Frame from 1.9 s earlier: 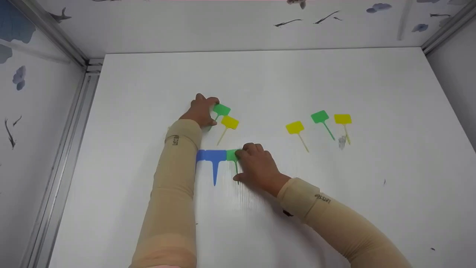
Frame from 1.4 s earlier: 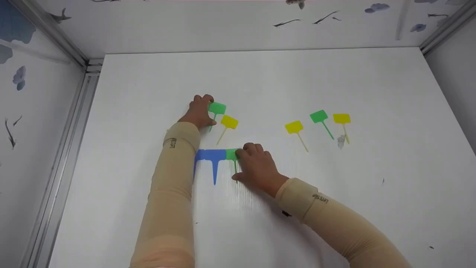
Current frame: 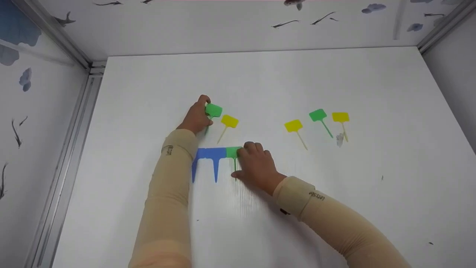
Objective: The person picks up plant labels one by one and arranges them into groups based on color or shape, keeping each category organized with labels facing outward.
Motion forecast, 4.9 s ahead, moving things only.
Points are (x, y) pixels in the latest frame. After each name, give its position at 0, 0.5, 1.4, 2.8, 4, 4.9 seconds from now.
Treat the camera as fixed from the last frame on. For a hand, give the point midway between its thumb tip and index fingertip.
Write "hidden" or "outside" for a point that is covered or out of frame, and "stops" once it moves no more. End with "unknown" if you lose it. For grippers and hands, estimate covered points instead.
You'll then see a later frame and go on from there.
green T-shaped plant label: (213, 112) (213, 111) (210, 111) (212, 118) (227, 130) (239, 138)
left hand: (216, 113) (215, 112) (213, 113) (215, 119) (230, 131) (241, 139)
right hand: (239, 165) (240, 165) (241, 164) (241, 163) (246, 160) (260, 156)

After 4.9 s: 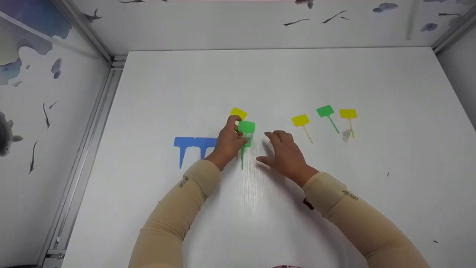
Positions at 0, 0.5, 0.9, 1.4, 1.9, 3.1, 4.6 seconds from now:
green T-shaped plant label: (246, 130) (252, 135) (255, 139) (257, 142) stops
left hand: (248, 130) (254, 136) (258, 140) (260, 143) stops
right hand: (265, 147) (272, 148) (274, 148) stops

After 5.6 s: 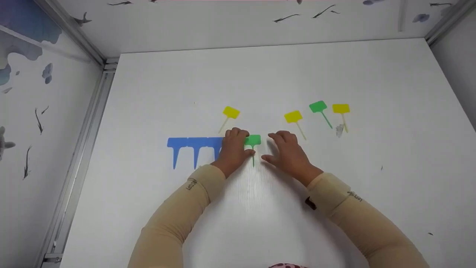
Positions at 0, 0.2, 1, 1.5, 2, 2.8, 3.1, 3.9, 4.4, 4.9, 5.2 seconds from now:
left hand: (256, 144) (257, 147) (259, 153) stops
right hand: (270, 148) (273, 147) (294, 136) (310, 122) (323, 116) (333, 112) (331, 113) (327, 113) stops

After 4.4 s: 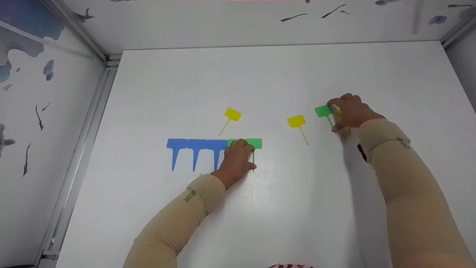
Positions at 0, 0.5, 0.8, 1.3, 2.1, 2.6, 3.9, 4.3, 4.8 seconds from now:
green T-shaped plant label: (324, 112) (324, 112) (325, 112) (327, 110) (327, 109) (327, 109) (335, 108) (334, 113) (329, 117)
right hand: (331, 119) (331, 119) (332, 118) (333, 116) (333, 114) (333, 112) (344, 111) (343, 116) (337, 121)

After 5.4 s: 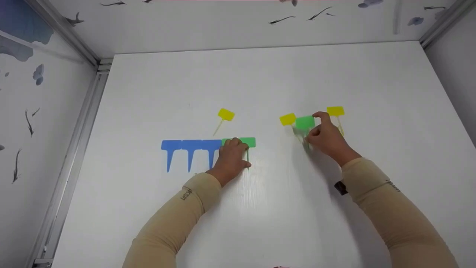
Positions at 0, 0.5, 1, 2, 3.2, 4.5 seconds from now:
green T-shaped plant label: (306, 124) (298, 129) (290, 133) (278, 138) (270, 140) (266, 141)
right hand: (313, 127) (305, 132) (299, 136) (289, 140) (280, 142) (275, 142)

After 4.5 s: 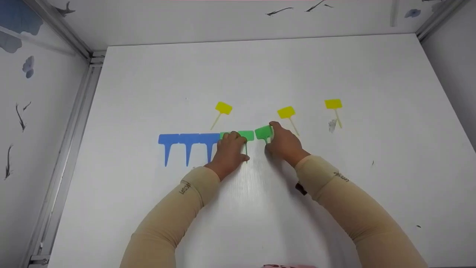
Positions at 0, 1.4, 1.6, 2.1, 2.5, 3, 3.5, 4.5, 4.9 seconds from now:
left hand: (252, 150) (252, 151) (252, 151) (252, 150) (252, 150) (252, 150) (255, 149) (266, 149) (268, 150)
right hand: (273, 135) (272, 140) (272, 140) (271, 139) (271, 140) (271, 140) (272, 138) (284, 137) (291, 132)

